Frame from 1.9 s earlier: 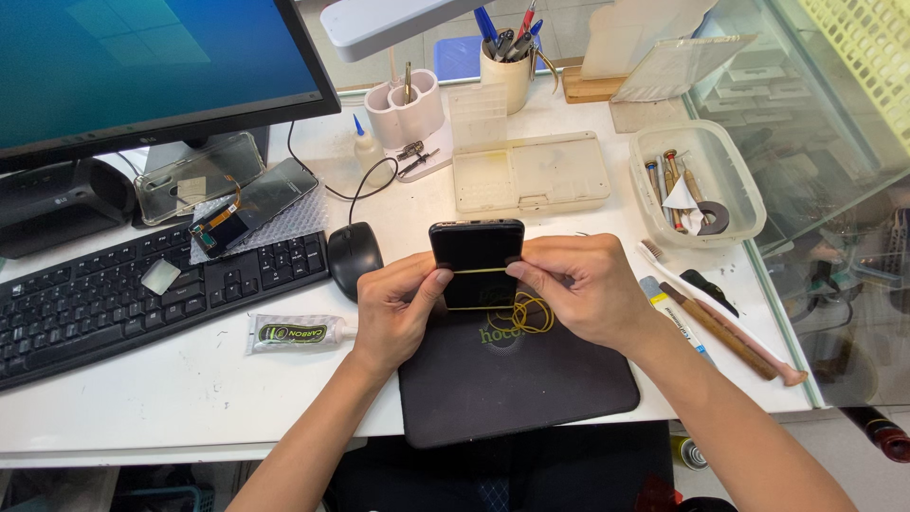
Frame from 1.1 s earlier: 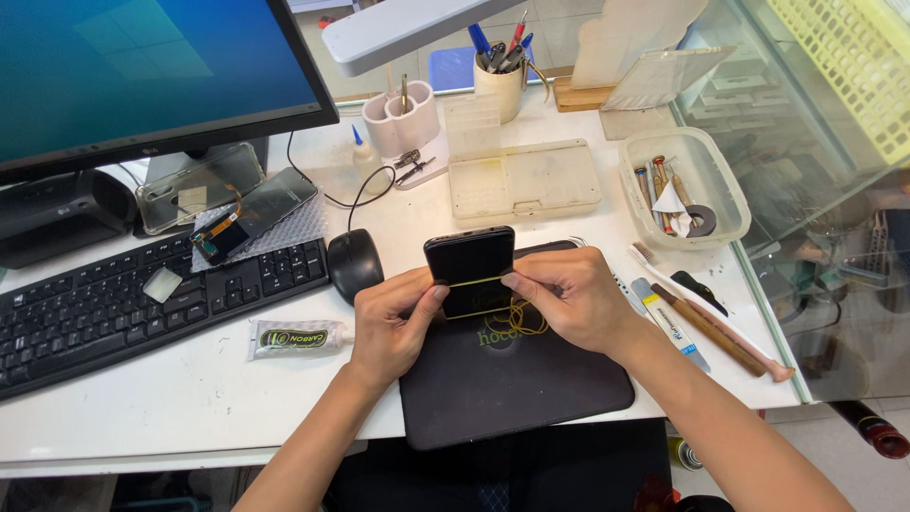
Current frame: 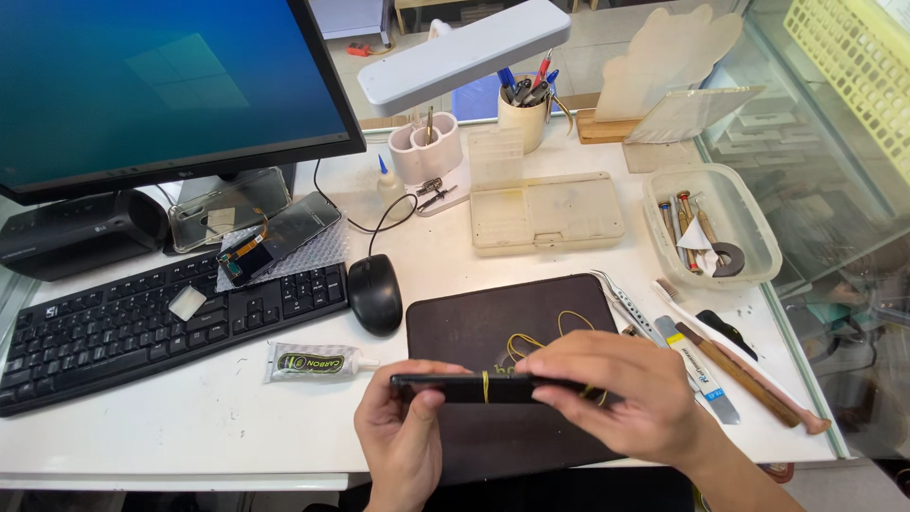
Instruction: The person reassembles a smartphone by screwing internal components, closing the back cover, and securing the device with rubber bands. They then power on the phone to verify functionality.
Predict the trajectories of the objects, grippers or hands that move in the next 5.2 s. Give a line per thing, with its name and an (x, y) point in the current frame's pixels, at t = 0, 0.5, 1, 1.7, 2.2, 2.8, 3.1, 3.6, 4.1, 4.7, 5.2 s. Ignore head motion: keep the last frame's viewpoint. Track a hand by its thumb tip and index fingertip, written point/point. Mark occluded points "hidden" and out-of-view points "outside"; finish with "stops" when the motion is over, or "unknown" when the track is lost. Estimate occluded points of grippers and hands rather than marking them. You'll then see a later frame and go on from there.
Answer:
black smartphone: (500, 387) (490, 432) (508, 491) (504, 492) (498, 470) (475, 393) (490, 337) (498, 334) (500, 335) (499, 333) (483, 330)
left hand: (436, 389)/(431, 369) (437, 439)/(430, 420) (426, 490)/(444, 471) (419, 488)/(441, 473) (408, 486)/(417, 461) (456, 397)/(447, 363) (495, 350)/(481, 291) (472, 348)/(471, 331) (471, 349)/(472, 334) (472, 346)/(472, 324) (469, 332)/(466, 301)
right hand: (536, 394)/(539, 360) (548, 438)/(540, 414) (556, 492)/(548, 460) (555, 494)/(549, 468) (615, 462)/(609, 396) (519, 412)/(515, 378) (530, 340)/(522, 318) (537, 340)/(529, 322) (536, 341)/(532, 329) (560, 346)/(567, 323) (580, 322)/(582, 327)

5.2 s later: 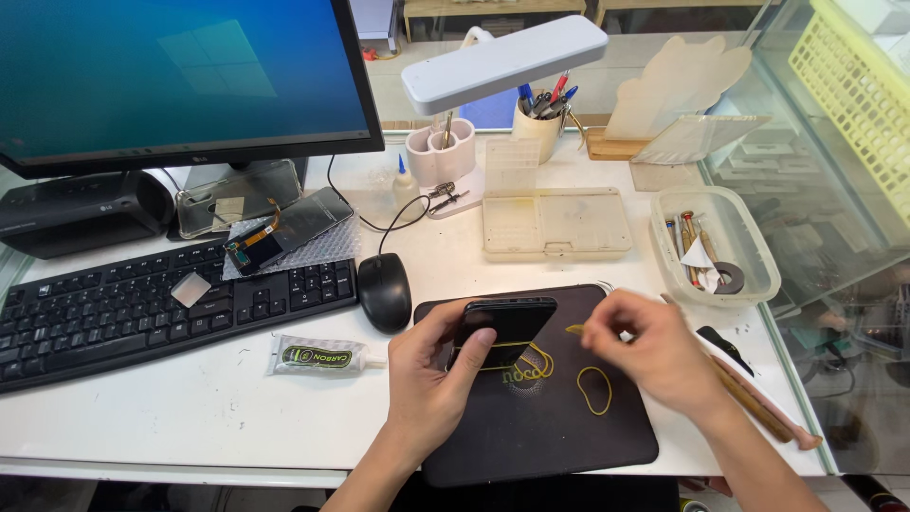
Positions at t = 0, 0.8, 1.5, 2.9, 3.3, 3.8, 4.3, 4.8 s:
black smartphone: (505, 330) (486, 364) (490, 350) (484, 346) (503, 341) (488, 335) (477, 341) (492, 336)
yellow rubber band: (579, 330) (457, 375) (565, 334) (568, 335) (563, 339) (517, 330) (522, 333) (511, 340)
left hand: (491, 332)/(489, 301) (508, 359)/(505, 343) (481, 349)/(483, 331) (471, 350)/(473, 331) (495, 349)/(495, 327) (477, 335)/(477, 313) (468, 341)/(468, 319) (481, 343)/(488, 321)
right hand: (591, 330)/(593, 335) (511, 416)/(461, 332) (653, 267)/(673, 302) (709, 295)/(700, 325) (564, 358)/(519, 275) (551, 325)/(544, 302) (664, 281)/(653, 312) (521, 357)/(492, 303)

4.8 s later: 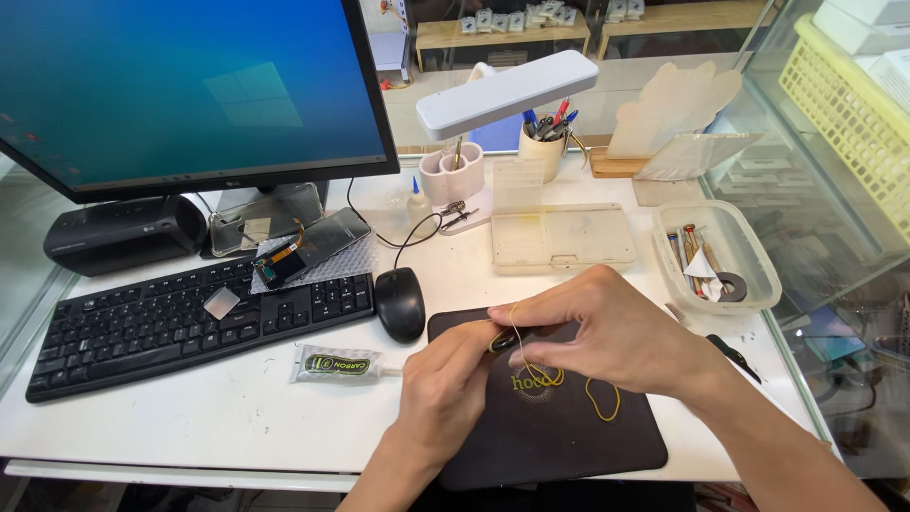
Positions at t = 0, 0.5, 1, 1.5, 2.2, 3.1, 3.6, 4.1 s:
black smartphone: (500, 343) (509, 340) (502, 330) (505, 329) (503, 331) (477, 342) (480, 359) (486, 357)
yellow rubber band: (516, 338) (514, 332) (503, 319) (507, 319) (503, 325) (473, 339) hidden hidden
yellow rubber band: (603, 400) (603, 400) (603, 400) (603, 400) (603, 400) (604, 385) (541, 349) (507, 345)
left hand: (491, 349)/(497, 327) (512, 344)/(512, 322) (474, 324)/(484, 299) (475, 319)/(482, 299) (495, 364)/(497, 331) (494, 350)/(486, 319) (509, 364)/(496, 344) (509, 362)/(501, 343)
right hand: (528, 361)/(500, 311) (551, 355)/(526, 322) (554, 320)/(546, 303) (549, 318)/(546, 305) (551, 324)/(539, 302) (629, 375)/(613, 359) (549, 381)/(533, 339) (510, 391)/(495, 323)

